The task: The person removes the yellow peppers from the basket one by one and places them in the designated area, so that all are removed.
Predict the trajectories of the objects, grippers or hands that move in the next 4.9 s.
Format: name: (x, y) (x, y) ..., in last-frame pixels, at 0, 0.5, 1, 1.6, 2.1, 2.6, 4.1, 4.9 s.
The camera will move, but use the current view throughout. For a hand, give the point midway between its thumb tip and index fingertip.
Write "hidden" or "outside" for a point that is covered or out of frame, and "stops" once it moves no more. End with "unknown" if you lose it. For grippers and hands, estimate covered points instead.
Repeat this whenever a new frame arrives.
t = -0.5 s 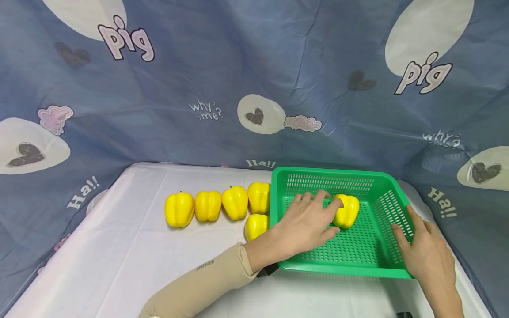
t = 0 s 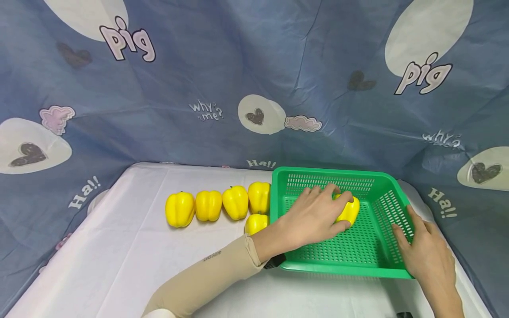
yellow bell pepper: (347, 211) (347, 211) (347, 211) (348, 213) (344, 225) (342, 227) (350, 220) (312, 204)
left hand: (344, 212) (353, 202) (353, 208) (347, 217) (339, 217) (340, 221) (354, 220) (309, 197)

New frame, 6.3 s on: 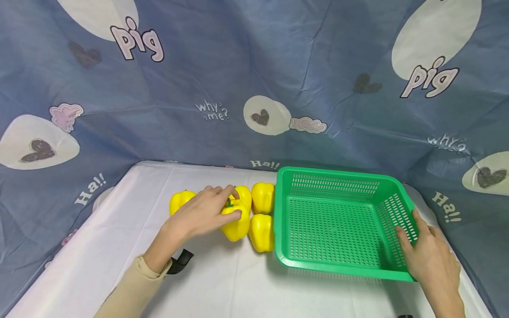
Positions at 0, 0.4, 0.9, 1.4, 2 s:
yellow bell pepper: (236, 223) (234, 235) stops
left hand: (232, 206) (234, 221) (238, 224) (232, 235) (236, 215)

